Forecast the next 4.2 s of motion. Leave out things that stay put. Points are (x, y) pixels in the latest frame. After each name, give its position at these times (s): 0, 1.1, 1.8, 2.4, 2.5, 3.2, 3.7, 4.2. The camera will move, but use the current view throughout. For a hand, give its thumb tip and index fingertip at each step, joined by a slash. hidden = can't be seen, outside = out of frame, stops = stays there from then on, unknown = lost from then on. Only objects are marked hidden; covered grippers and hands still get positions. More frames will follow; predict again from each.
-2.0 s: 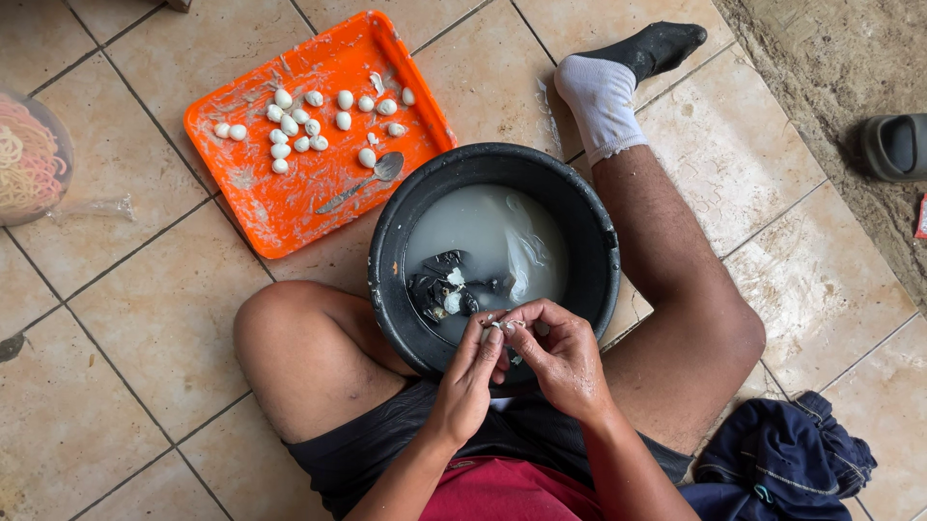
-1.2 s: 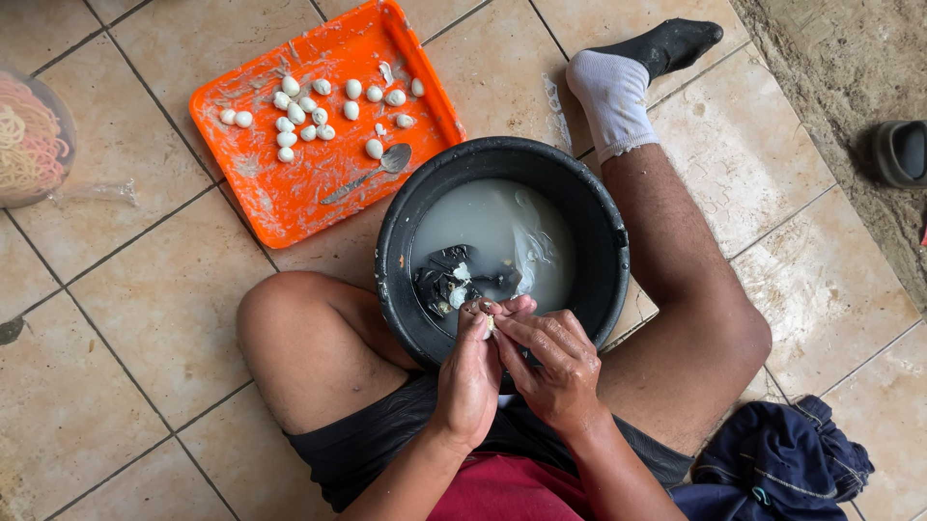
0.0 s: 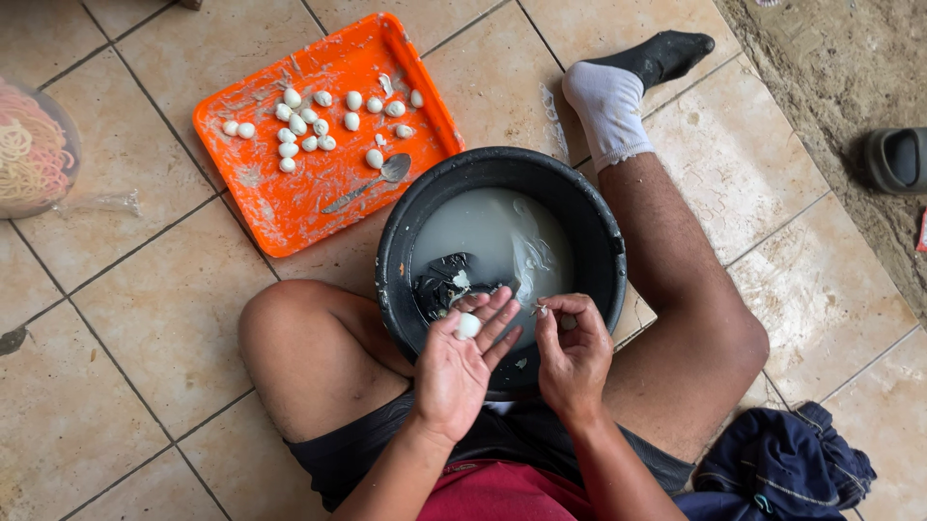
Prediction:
small quail egg: (468, 326) hidden hidden (320, 154) stops
black plastic bucket: (501, 271) (501, 271) (513, 272) (515, 275) (515, 275) (521, 277) (520, 277) (505, 279)
black plastic bag with eggshell scraps: (448, 285) (448, 285) (448, 285) (448, 285) (448, 285) (448, 285) (460, 300) (480, 306)
left hand: (454, 312)/(483, 303) (474, 243)/(474, 244) (397, 205)/(406, 208) (357, 189)/(322, 164) (396, 213)/(353, 168) (421, 235)/(407, 188) (421, 233)/(406, 192) (443, 292)/(446, 252)
right hand: (538, 311)/(539, 301) (513, 316)/(523, 317) (507, 338)/(512, 330) (502, 306)/(494, 299) (501, 265)/(492, 259) (491, 249)/(479, 259) (437, 246)/(436, 255) (467, 256)/(461, 272)

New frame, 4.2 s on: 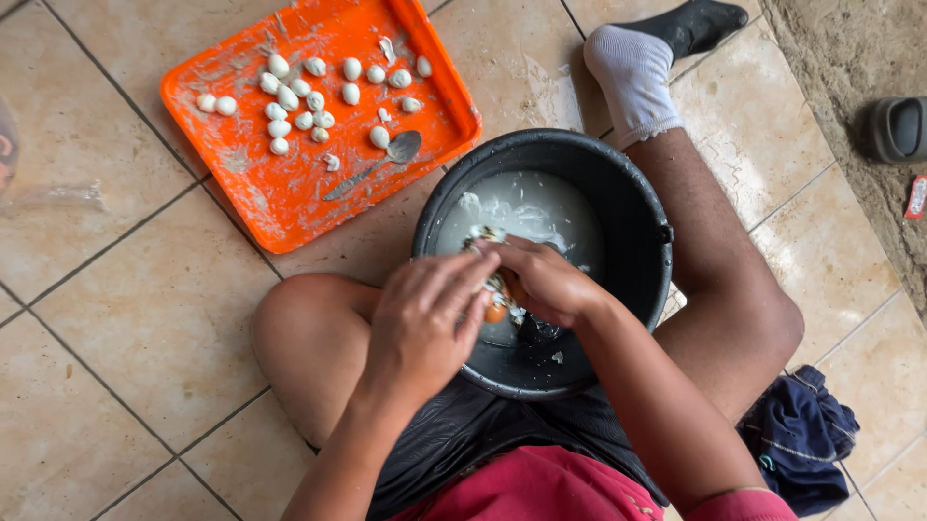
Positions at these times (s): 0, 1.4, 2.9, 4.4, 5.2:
black plastic bag with eggshell scraps: (514, 301) (588, 317) stops
left hand: (481, 291)/(485, 249) (536, 297)/(522, 286) (545, 288)/(521, 258) (538, 287)/(551, 259) (548, 300)/(554, 272)
right hand: (490, 245)/(481, 260) (532, 307)/(538, 288) (547, 298)/(550, 283) (560, 279)/(555, 279) (557, 291)/(565, 288)

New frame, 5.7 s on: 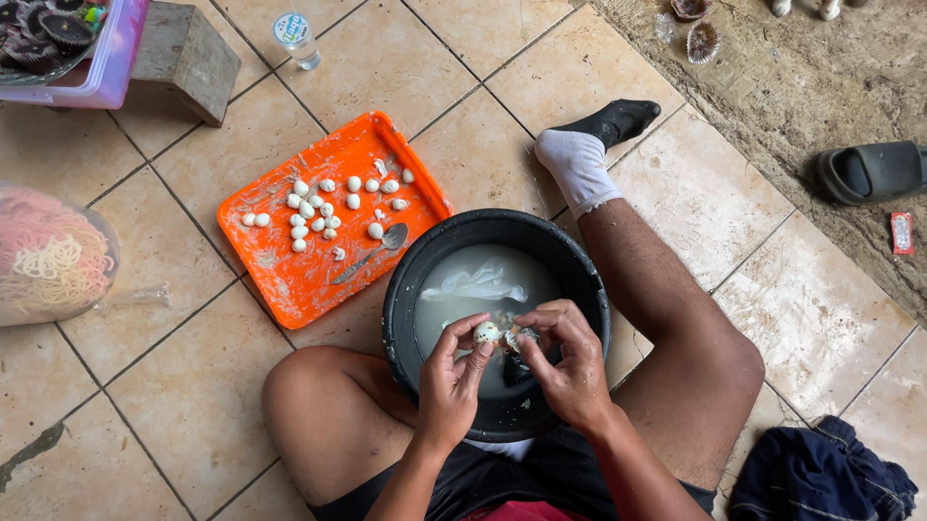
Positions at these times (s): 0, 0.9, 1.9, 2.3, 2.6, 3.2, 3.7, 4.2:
small quail egg: (487, 334) (496, 337) (503, 340) (480, 331) (488, 337) (504, 342) (478, 331) hidden
left hand: (490, 342)/(491, 314) (489, 337)/(506, 318) (490, 338)/(512, 324) (469, 332)/(492, 317) (477, 336)/(496, 319) (487, 341)/(507, 325) (462, 332)/(477, 314) (481, 315)/(487, 308)
right hand: (522, 340)/(521, 326) (521, 338)/(522, 341) (517, 340)/(515, 346) (552, 315)/(550, 314) (516, 344)/(518, 326) (518, 339)/(517, 344) (544, 322)/(543, 322) (527, 337)/(527, 331)

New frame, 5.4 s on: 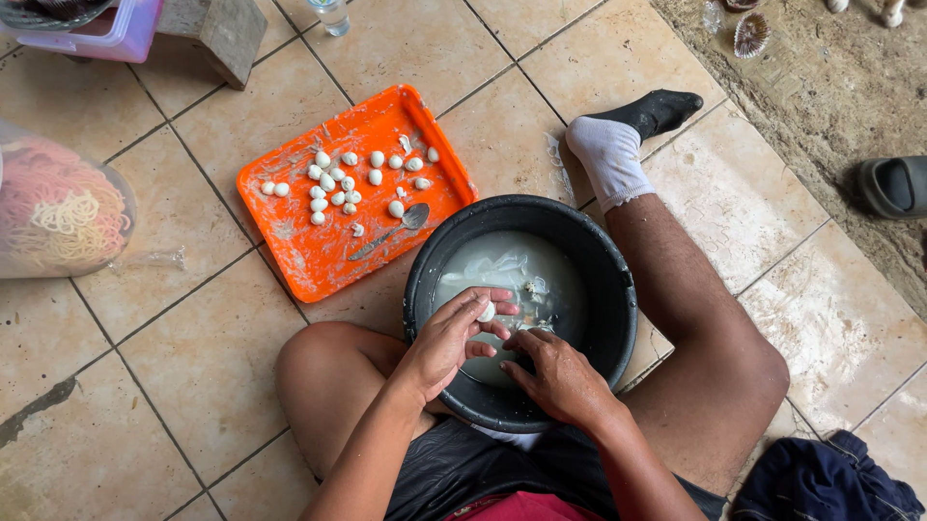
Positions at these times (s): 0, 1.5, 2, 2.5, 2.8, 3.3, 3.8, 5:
small quail egg: (485, 310) (340, 229) stops
black plastic bag with eggshell scraps: (531, 349) (531, 349) (506, 344) (483, 302) (495, 263) (499, 271) (490, 289) (394, 274)
left hand: (478, 300)/(506, 300) (447, 274)/(432, 247) (451, 271)/(437, 245) (448, 271)/(432, 243) (440, 272)/(428, 239) stops
right hand: (505, 368)/(511, 348) (533, 334)/(534, 330) (549, 360)/(537, 350) (522, 327)/(511, 315) (549, 261)/(539, 263) (555, 253)/(570, 256) (502, 271)/(516, 283) (568, 287)/(568, 288)

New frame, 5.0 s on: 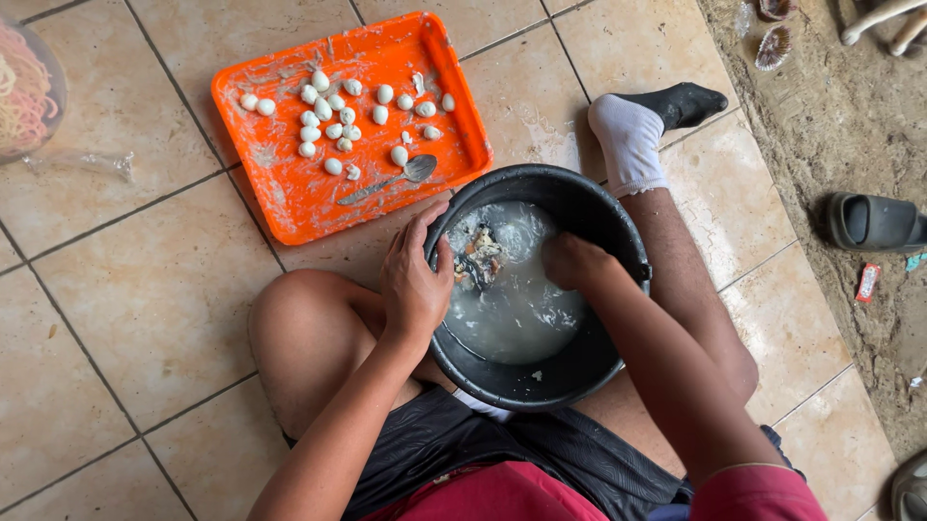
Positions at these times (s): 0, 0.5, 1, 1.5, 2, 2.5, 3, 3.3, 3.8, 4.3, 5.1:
small quail egg: hidden hidden hidden hidden hidden hidden (530, 305) (525, 331) (517, 369) (526, 351) (542, 318)
black plastic bag with eggshell scraps: (477, 256) (477, 256) (477, 256) (525, 258) (529, 287) (539, 333) (557, 341) (575, 348) (634, 372) stops
left hand: (444, 237)/(441, 202) (452, 237)/(445, 200) (451, 237)/(444, 200) (449, 239)/(443, 204) (447, 242)/(441, 207) (449, 238)/(441, 203) (514, 289)/(522, 254) (540, 305)/(530, 303) (516, 374)/(507, 356) (524, 377)/(513, 379) (534, 305)/(533, 324)
right hand: (554, 267)/(552, 267) (495, 315)/(487, 322) (490, 271)/(474, 276) (530, 245)/(538, 243) (525, 296)/(533, 292) (542, 324)/(542, 307) (526, 321)/(516, 280) (537, 321)/(530, 286) (548, 337)/(537, 300) (539, 330)/(538, 317) (544, 348)/(544, 301)

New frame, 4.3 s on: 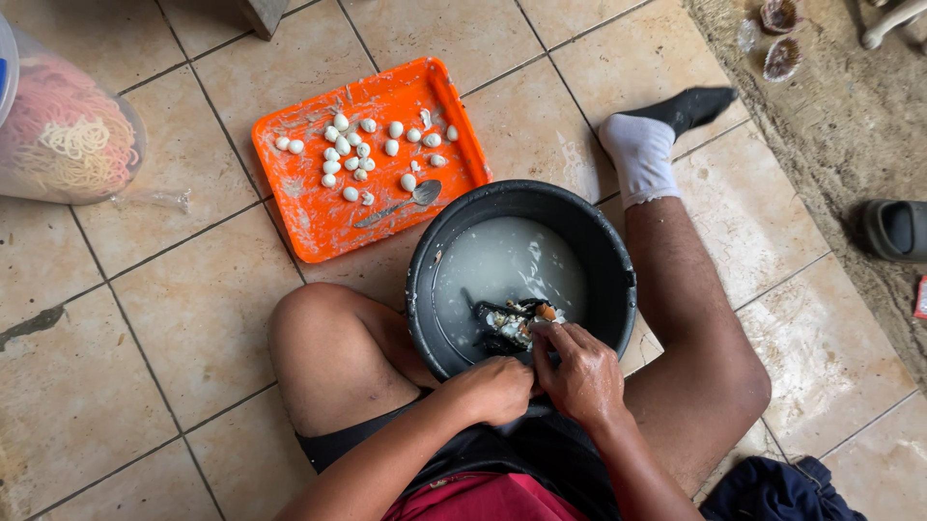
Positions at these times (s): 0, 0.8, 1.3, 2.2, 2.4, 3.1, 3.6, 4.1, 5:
small quail egg: (527, 363) (537, 328) (532, 334) (529, 315) (532, 324) (541, 323) (517, 306) (527, 322) (526, 323)
left hand: (532, 392)/(522, 395) (530, 316)/(535, 337) (540, 323)/(531, 332) (533, 325)/(534, 300) (537, 330)/(543, 313) (535, 326)/(549, 308) (512, 309)/(529, 290) (529, 327)/(534, 303) (527, 329)/(536, 304)
right hand: (536, 341)/(535, 327) (536, 356)/(532, 308) (520, 350)/(533, 324) (544, 326)/(551, 314) (551, 328)/(556, 325) (558, 318)/(551, 320) (573, 305)/(570, 304) (543, 326)/(547, 326) (542, 323)/(547, 321)

